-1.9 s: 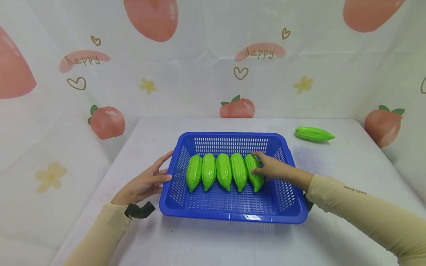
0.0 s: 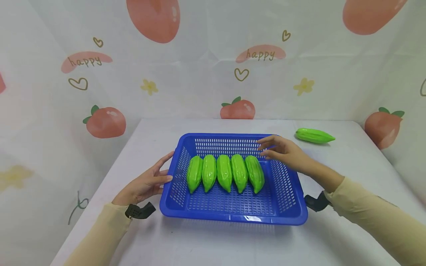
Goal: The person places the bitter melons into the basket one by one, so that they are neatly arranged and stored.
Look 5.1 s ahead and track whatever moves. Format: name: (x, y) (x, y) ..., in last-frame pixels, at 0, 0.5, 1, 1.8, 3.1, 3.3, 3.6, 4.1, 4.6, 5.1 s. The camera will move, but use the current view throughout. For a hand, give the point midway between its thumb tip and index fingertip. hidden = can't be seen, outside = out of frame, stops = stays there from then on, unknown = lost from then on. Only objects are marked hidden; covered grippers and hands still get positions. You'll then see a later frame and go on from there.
green bitter melon: (313, 136) (313, 136) (313, 136) (313, 136) (313, 136) (313, 136) (310, 136) (307, 137) (306, 138) (303, 136)
right hand: (261, 148) (284, 131) (308, 119) (329, 123) (325, 133) (323, 133) (319, 135) (315, 137) (312, 137) (308, 139)

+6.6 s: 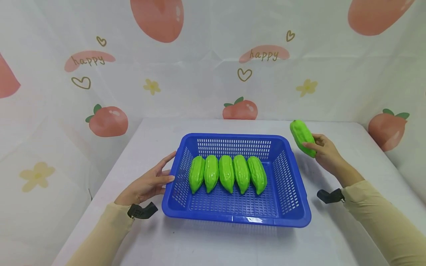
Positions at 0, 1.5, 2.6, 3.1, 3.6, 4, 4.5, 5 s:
green bitter melon: (303, 138) (309, 132) (289, 141) (282, 149) (276, 159) (275, 164) (274, 166) (272, 167)
right hand: (306, 140) (317, 122) (298, 132) (290, 138) (281, 148) (277, 153) (273, 156) (273, 155)

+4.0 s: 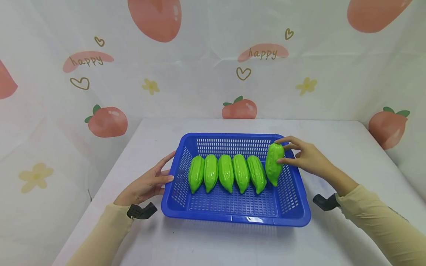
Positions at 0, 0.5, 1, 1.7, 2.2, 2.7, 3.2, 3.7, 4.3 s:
right hand: (277, 152) (273, 155) (272, 154) (270, 157) (270, 158) (272, 160) (271, 161) (272, 160) (274, 158)

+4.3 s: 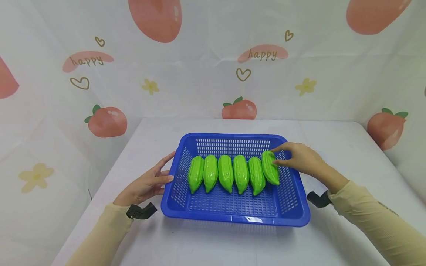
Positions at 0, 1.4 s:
left hand: (171, 166) (163, 161)
right hand: (273, 159) (282, 148)

